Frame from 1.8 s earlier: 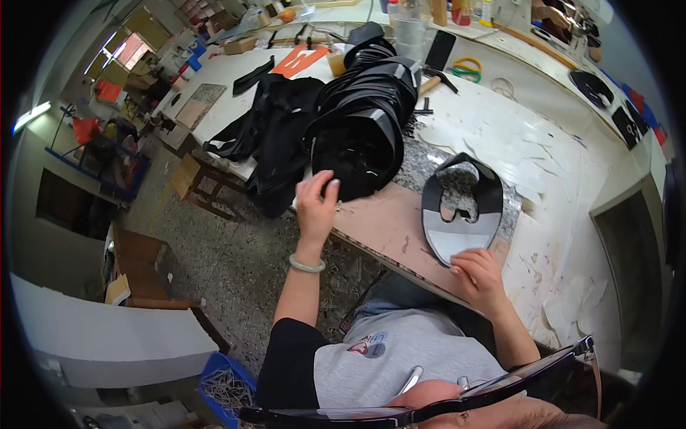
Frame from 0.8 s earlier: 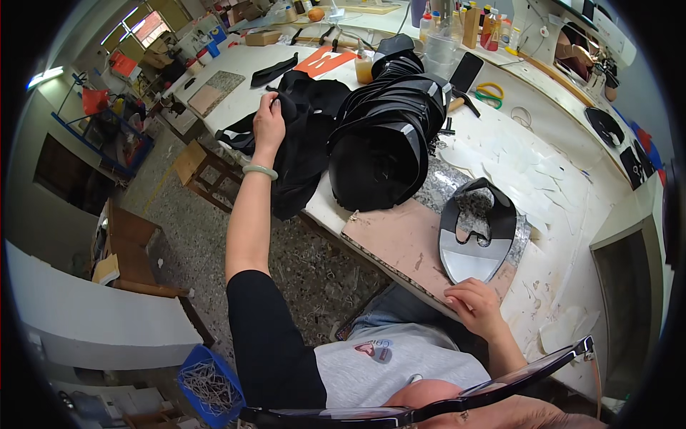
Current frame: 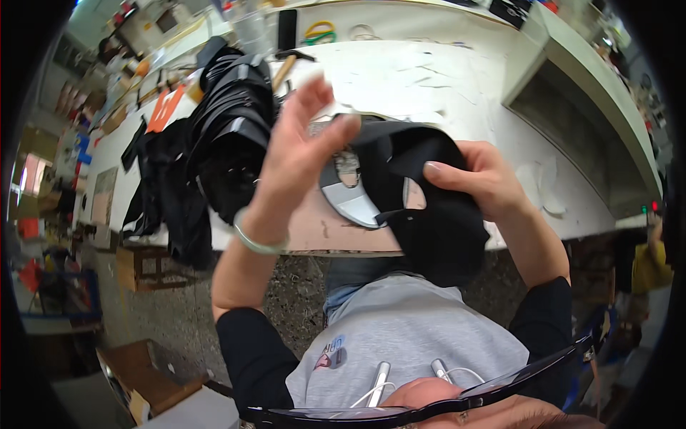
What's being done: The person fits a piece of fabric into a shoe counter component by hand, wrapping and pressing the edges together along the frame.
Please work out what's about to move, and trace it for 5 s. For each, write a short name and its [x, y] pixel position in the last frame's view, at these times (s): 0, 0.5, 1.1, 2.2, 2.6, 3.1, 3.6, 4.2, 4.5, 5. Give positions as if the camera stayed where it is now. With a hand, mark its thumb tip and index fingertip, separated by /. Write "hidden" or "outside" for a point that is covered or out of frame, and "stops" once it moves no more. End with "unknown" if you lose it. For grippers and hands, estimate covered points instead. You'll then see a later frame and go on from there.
glossy black shoe upper with grey inside: [352, 191] [352, 191] [352, 191] [352, 191] [352, 191] [352, 191] [352, 165] [372, 154] [379, 155] [368, 161]
black fabric lining piece: [431, 198] [452, 211] [373, 196] [364, 182] [365, 183] [364, 182] [367, 169] [367, 171] [370, 176] [365, 178]
left hand: [354, 120]/[325, 80] [420, 223]/[441, 209] [334, 215]/[329, 197] [342, 205]/[318, 182] [340, 204]/[315, 180] [340, 204]/[314, 180] [381, 219]/[390, 207] [388, 227]/[404, 198] [377, 232]/[389, 217] [366, 228]/[365, 201]
right hand: [427, 165]/[413, 168] [471, 174]/[452, 188] [389, 167]/[382, 168] [388, 191]/[392, 159] [386, 191]/[393, 163] [386, 193]/[393, 162] [388, 181]/[400, 162] [390, 169]/[399, 155] [398, 148]/[405, 136] [391, 229]/[379, 210]

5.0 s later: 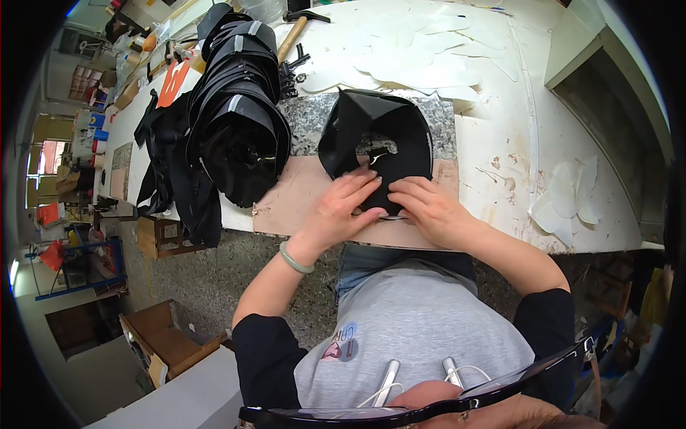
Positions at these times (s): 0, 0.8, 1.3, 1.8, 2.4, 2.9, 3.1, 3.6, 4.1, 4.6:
glossy black shoe upper with grey inside: [375, 152] [375, 153] [376, 153] [377, 153] [371, 159] [378, 151] [375, 147] [408, 149] [388, 151] [401, 149]
black fabric lining piece: [381, 157] [380, 159] [379, 160] [380, 159] [379, 173] [384, 162] [379, 160] [403, 153] [390, 158] [405, 162]
right hand: [406, 216]/[395, 195] [440, 276]/[440, 265] [430, 209]/[411, 196] [428, 209]/[412, 195] [383, 123]/[352, 107] [377, 103]/[377, 99] [371, 100]/[374, 94] [451, 201]/[445, 180] [446, 199]/[433, 197] [428, 224]/[424, 219]

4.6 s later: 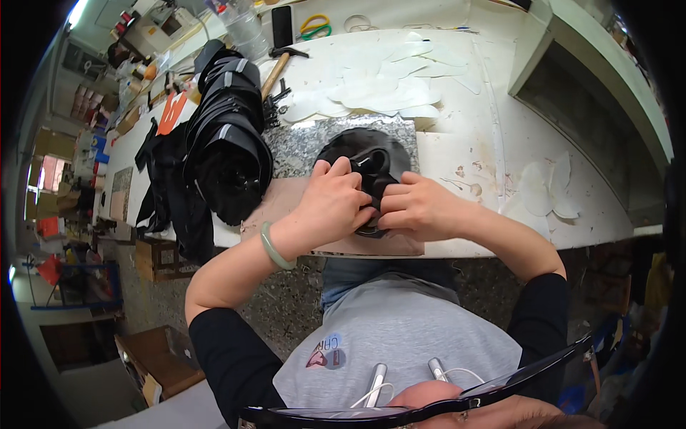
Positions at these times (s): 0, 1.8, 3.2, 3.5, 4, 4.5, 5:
glossy black shoe upper with grey inside: [367, 166] [351, 173] [352, 175] [350, 178] [349, 202] [352, 209] [349, 207]
black fabric lining piece: [371, 177] [355, 190] [354, 239] [347, 242] [352, 246] [355, 257] [353, 256]
left hand: [364, 214]/[358, 209] [349, 225]/[352, 221] [346, 257]/[346, 243] [342, 260]/[341, 244] [332, 271]/[328, 264] [335, 269]/[327, 261] [342, 270]/[329, 263]
right hand: [396, 232]/[391, 227] [370, 237]/[375, 221] [371, 247]/[382, 235] [359, 246]/[373, 240] [369, 258]/[378, 240] [373, 255]/[388, 239] [365, 262]/[374, 247]

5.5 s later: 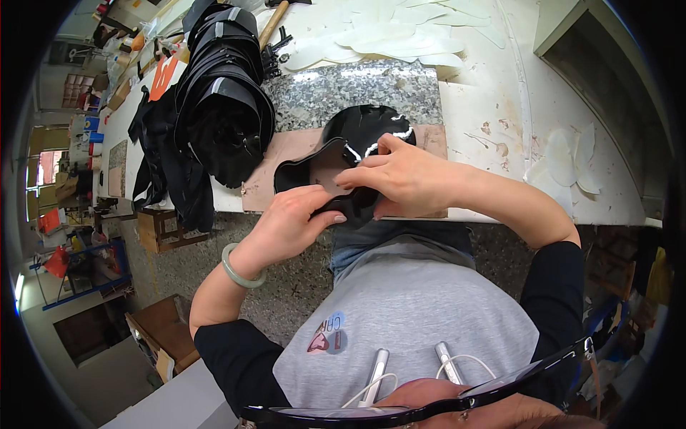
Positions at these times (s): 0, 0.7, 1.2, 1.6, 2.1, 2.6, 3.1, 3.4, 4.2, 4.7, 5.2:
glossy black shoe upper with grey inside: [354, 156] [366, 180] [451, 155] [518, 184] [522, 181] [496, 133] [393, 124] [387, 138] [400, 130] [390, 120] [385, 119]
black fabric lining piece: [356, 204] [368, 198] [453, 185] [519, 202] [527, 195] [508, 135] [402, 117] [395, 132] [412, 116] [403, 110] [398, 109]
left hand: [341, 222]/[332, 210] [340, 217]/[326, 194] [434, 209]/[438, 177] [497, 214]/[510, 180] [515, 201]/[498, 185] [496, 160]/[484, 141] [400, 119]/[396, 127] [394, 125]/[398, 135] [407, 121]/[401, 118] [406, 127]/[402, 131] [406, 142]/[404, 138]
right hand: [381, 213]/[348, 181] [377, 199]/[378, 175] [483, 198]/[484, 179] [536, 228]/[546, 210] [547, 219]/[566, 210] [538, 163]/[541, 156] [426, 121]/[432, 116] [427, 138]/[421, 126] [438, 153]/[426, 145] [426, 151]/[423, 149] [421, 146]/[425, 135]

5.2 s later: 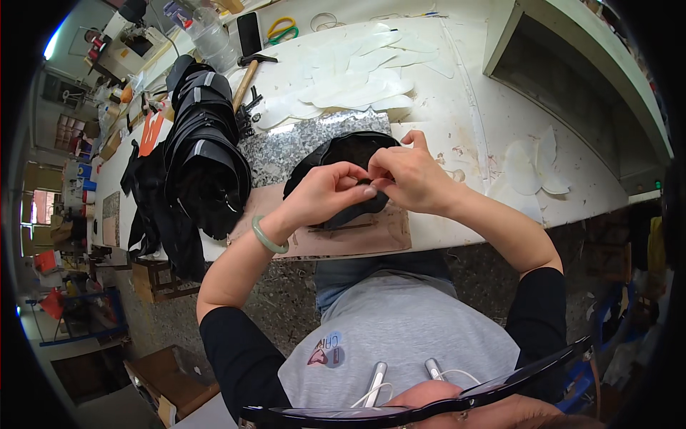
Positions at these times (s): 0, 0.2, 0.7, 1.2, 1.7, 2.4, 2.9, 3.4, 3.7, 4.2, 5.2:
glossy black shoe upper with grey inside: [343, 166] [339, 183] [329, 191] [324, 192] [314, 190] [318, 191] [317, 178] [314, 179] [299, 167] [298, 171] [352, 167]
black fabric lining piece: [354, 156] [343, 168] [332, 196] [343, 209] [340, 215] [338, 217] [334, 189] [332, 200] [311, 195] [277, 180] [324, 165]
left hand: [364, 184]/[363, 181] [350, 205]/[354, 192] [321, 208]/[326, 199] [335, 214]/[330, 206] [327, 223]/[331, 213] [329, 230]/[328, 218] [339, 220]/[346, 201] [320, 228]/[320, 212] [297, 201]/[298, 177] [325, 217]/[314, 196] [354, 206]/[353, 201]
right hand: [378, 186]/[379, 176] [389, 190]/[373, 166] [366, 207]/[367, 197] [366, 218]/[371, 200] [370, 223]/[364, 207] [362, 220]/[358, 211] [376, 203]/[371, 194] [360, 212]/[363, 208] [341, 202]/[351, 196] [332, 170]/[325, 178] [374, 206]/[373, 175]

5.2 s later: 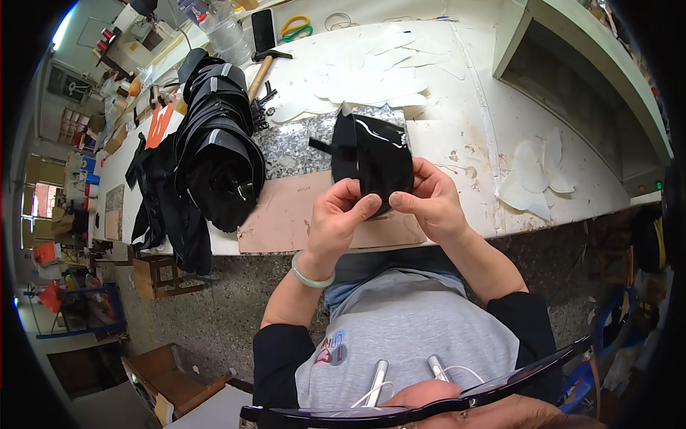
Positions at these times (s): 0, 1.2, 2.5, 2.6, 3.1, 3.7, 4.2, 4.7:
glossy black shoe upper with grey inside: [373, 159] [383, 134] [398, 127] [399, 125] [383, 132] [399, 139] [389, 145] [382, 160]
black fabric lining piece: [345, 156] [387, 145] [414, 121] [415, 119] [380, 147] [390, 153] [372, 154] [365, 167]
left hand: [374, 198]/[373, 193] [352, 197]/[356, 181] [357, 185]/[359, 175] [360, 183]/[364, 172] [362, 189]/[369, 184] [366, 193]/[384, 180] [356, 194]/[374, 180] [346, 208]/[338, 179]
right hand: [395, 197]/[393, 168] [423, 164]/[425, 159] [389, 167]/[394, 164] [388, 161]/[391, 160] [380, 137]/[384, 132] [399, 182]/[402, 171] [387, 164]/[395, 161] [367, 183]/[384, 176]

